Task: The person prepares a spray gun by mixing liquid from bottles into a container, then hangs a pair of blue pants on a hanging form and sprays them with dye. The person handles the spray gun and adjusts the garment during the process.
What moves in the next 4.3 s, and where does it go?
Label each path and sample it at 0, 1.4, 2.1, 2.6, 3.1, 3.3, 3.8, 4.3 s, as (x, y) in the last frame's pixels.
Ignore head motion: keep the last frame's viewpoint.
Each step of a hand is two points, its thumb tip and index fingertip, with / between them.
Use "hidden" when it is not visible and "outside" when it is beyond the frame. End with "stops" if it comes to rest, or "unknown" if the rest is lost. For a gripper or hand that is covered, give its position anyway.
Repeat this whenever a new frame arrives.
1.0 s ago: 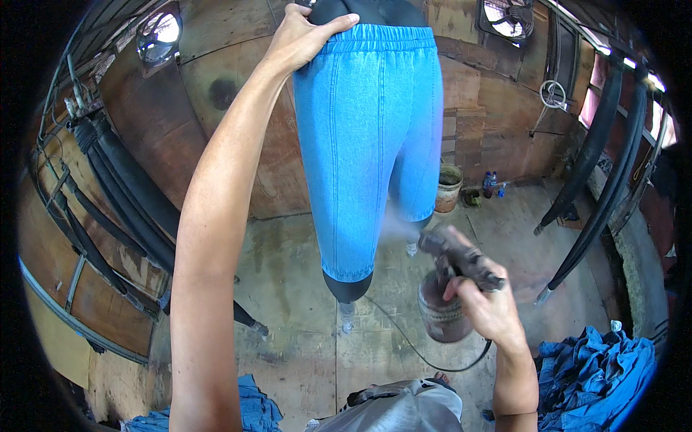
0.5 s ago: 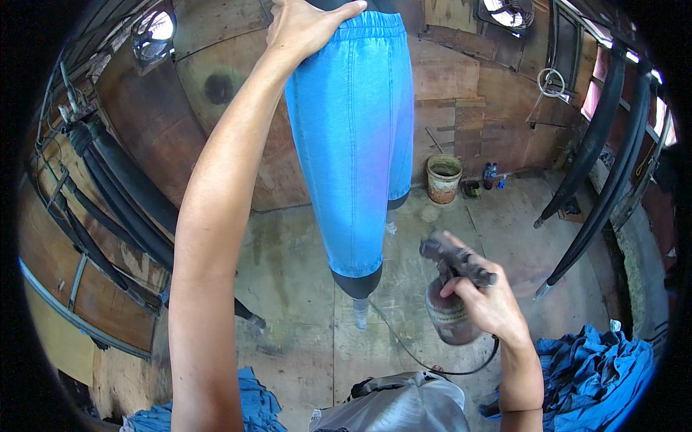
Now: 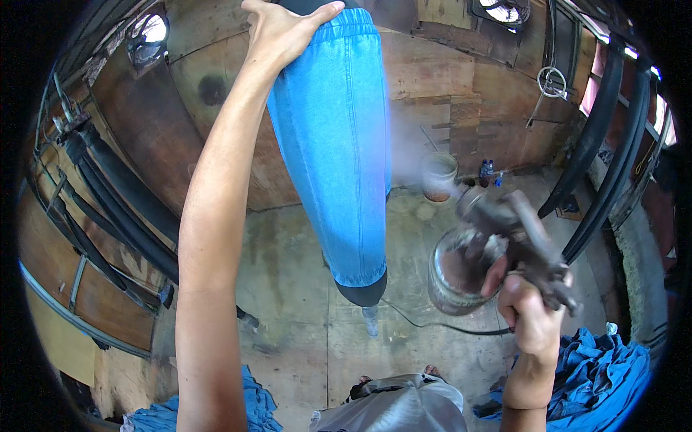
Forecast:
spray gun with canister: (489, 251) (459, 275) (471, 269) (499, 234) (502, 212) (491, 242) (423, 290) (395, 270)
blue denim pants: (337, 140) (318, 165) (335, 140) (347, 134) (345, 136) (335, 141) (326, 141) (327, 143)
black leg-shaped hanging form: (311, 5) (279, 26) (286, 19) (296, 19) (298, 18) (282, 24) (308, 30) (307, 36)
left hand: (335, 5)/outside (367, 58)/(342, 47) (366, 46)/(335, 42) (353, 49)/(324, 47) (343, 52)/(309, 54) (335, 61)/(310, 45) (270, 28)/(216, 14) (281, 46)/(230, 25)
right hand: (510, 280)/(508, 214) (468, 283)/(467, 228) (471, 261)/(461, 224) (517, 252)/(503, 204) (527, 234)/(515, 195) (506, 246)/(491, 233) (436, 300)/(423, 256) (414, 293)/(403, 235)

